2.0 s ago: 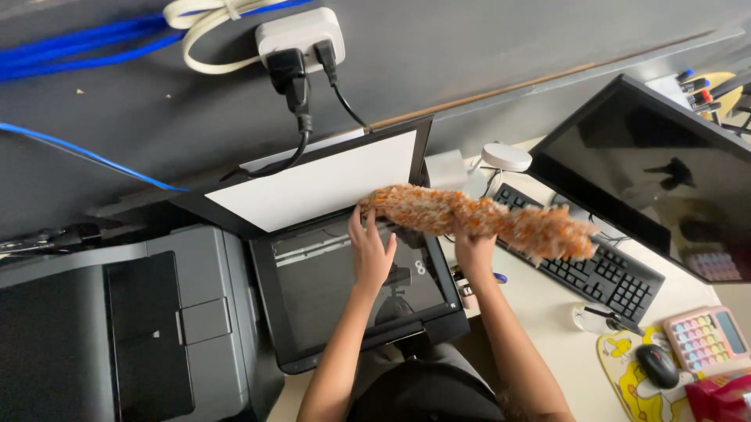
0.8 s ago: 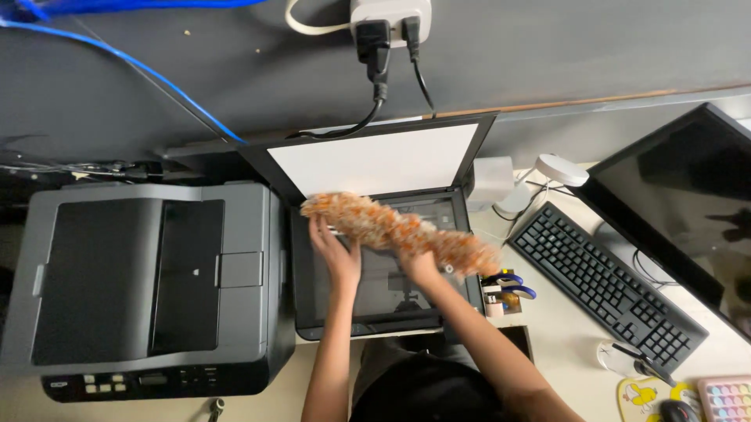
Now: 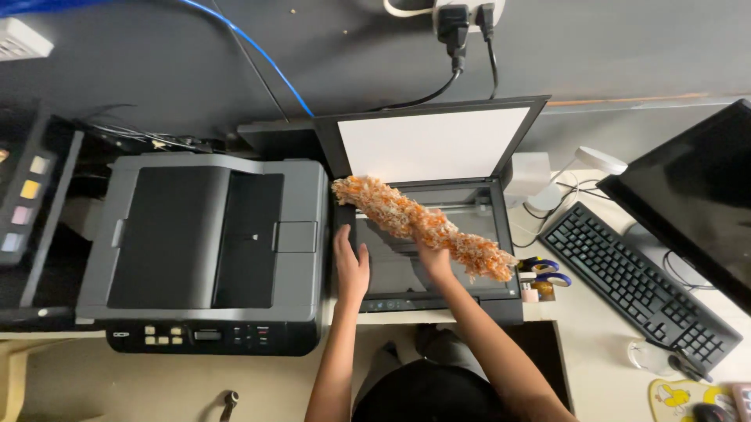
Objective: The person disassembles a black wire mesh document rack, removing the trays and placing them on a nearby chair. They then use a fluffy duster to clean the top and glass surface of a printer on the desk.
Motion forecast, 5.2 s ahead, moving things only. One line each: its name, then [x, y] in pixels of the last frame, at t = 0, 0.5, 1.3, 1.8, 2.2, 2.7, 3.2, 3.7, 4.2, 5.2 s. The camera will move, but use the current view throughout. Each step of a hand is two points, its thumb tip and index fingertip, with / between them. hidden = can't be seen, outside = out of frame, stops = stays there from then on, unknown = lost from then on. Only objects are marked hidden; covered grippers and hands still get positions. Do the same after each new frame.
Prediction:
orange and white fluffy duster: [422, 225] [381, 281] [375, 308] [407, 272] [385, 258] [416, 222] [432, 266] [487, 271] [474, 288] [489, 303]
left hand: [362, 245]/[345, 226] [364, 251]/[353, 234] [331, 279]/[320, 254] [331, 278]/[322, 253] [328, 282]/[321, 257] [331, 290]/[324, 265] [345, 290]/[333, 265] [413, 278]/[402, 254] [429, 274]/[420, 253] [417, 295]/[416, 269]
right hand: [414, 227]/[420, 221] [402, 293]/[395, 270] [381, 332]/[383, 307] [397, 293]/[399, 277] [396, 279]/[395, 252] [438, 231]/[420, 212] [461, 263]/[435, 252] [485, 295]/[483, 284] [487, 315]/[496, 294] [477, 335]/[485, 309]

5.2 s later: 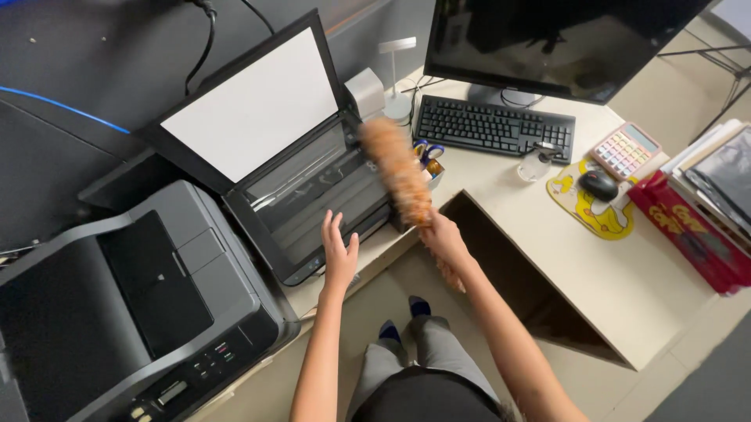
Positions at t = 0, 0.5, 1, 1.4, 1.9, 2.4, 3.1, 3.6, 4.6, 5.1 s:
orange and white fluffy duster: [415, 204] [408, 230] [392, 239] [416, 237] [377, 264] [335, 242] [356, 188] [381, 201] [414, 242] [376, 246]
black scanner lid with white underside: [252, 108] [252, 108] [252, 108] [252, 108] [252, 108] [252, 108] [250, 104] [305, 159] [324, 188] [324, 188]
left hand: [356, 233]/[341, 213] [310, 253]/[291, 238] [301, 257]/[285, 243] [301, 257]/[286, 244] [306, 251]/[293, 236] [304, 228]/[292, 213] [246, 103]/[211, 66] [289, 182]/[297, 173] [336, 248]/[337, 235] [316, 278]/[302, 268]
right hand: [422, 234]/[417, 212] [408, 251]/[411, 238] [398, 259]/[402, 243] [433, 271]/[427, 246] [404, 290]/[395, 269] [362, 258]/[355, 238] [355, 203]/[359, 182] [376, 208]/[377, 197] [431, 279]/[429, 258] [412, 254]/[401, 243]

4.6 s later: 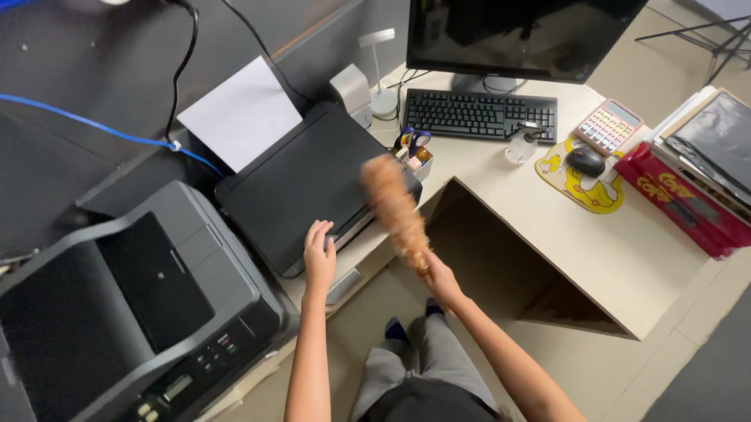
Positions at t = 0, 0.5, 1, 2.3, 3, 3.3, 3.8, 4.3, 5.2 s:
orange and white fluffy duster: [408, 232] [372, 239] [371, 234] [410, 194] [474, 215] [467, 256] [398, 216] [398, 215] [431, 289]
left hand: [332, 240]/[332, 227] [314, 272]/[300, 263] [320, 317]/[316, 308] [367, 285]/[369, 278] [372, 284]/[375, 278] [389, 275]/[393, 269] [383, 278]/[385, 271] [375, 272]/[378, 265] [347, 261]/[348, 259]
right hand: [428, 268]/[424, 247] [407, 244]/[396, 234] [389, 225]/[372, 227] [393, 208]/[393, 197] [481, 217]/[480, 218] [466, 254]/[461, 256] [397, 202]/[388, 200] [401, 195]/[390, 198] [449, 305]/[438, 291]

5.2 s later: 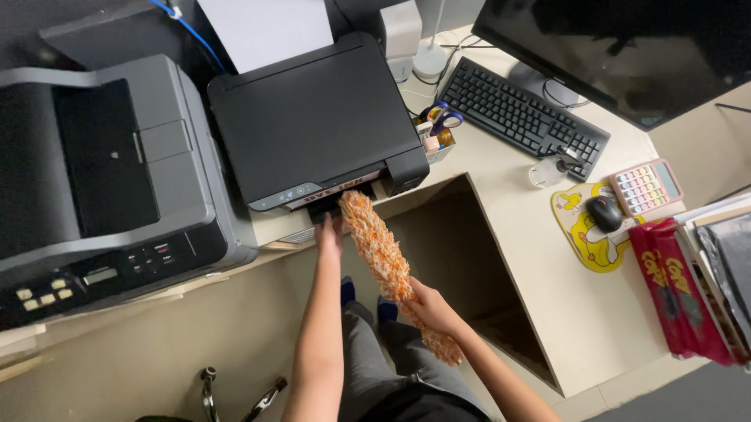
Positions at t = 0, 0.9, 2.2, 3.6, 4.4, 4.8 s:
orange and white fluffy duster: [394, 277] [363, 246] [393, 242] [424, 226] [407, 196] [405, 227]
black printer output tray: [338, 207] [358, 216] [347, 218] [353, 220] [369, 214] [359, 210]
left hand: [328, 212]/[330, 211] [333, 250]/[336, 245] [337, 241]/[333, 236] [341, 260]/[340, 255] [327, 249]/[345, 240] [332, 262]/[344, 246]
right hand: [405, 299]/[400, 282] [366, 262]/[365, 244] [400, 261]/[398, 239] [442, 248]/[436, 232] [435, 203]/[420, 195] [432, 216]/[418, 213]

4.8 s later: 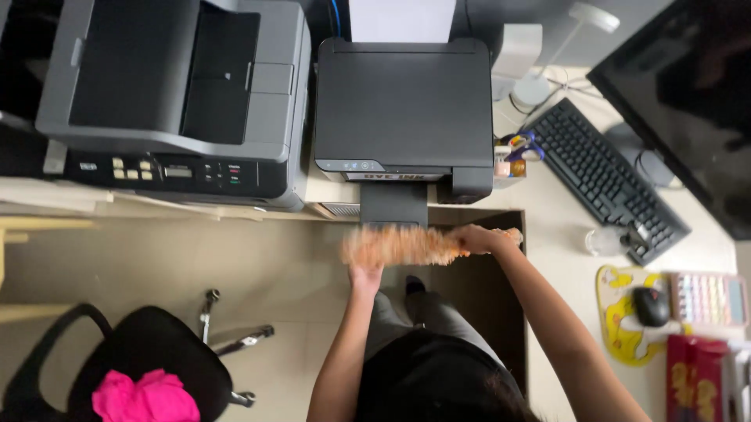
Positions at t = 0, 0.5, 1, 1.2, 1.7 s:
orange and white fluffy duster: [429, 245] [416, 248] [442, 242] [443, 235] [467, 238]
left hand: [349, 250]/[365, 239] [350, 261]/[364, 241] [366, 252]/[372, 244] stops
right hand: [460, 245]/[448, 236] [442, 247]/[428, 243] [470, 249]/[457, 241] [469, 240]/[467, 237] [490, 242]/[480, 233]

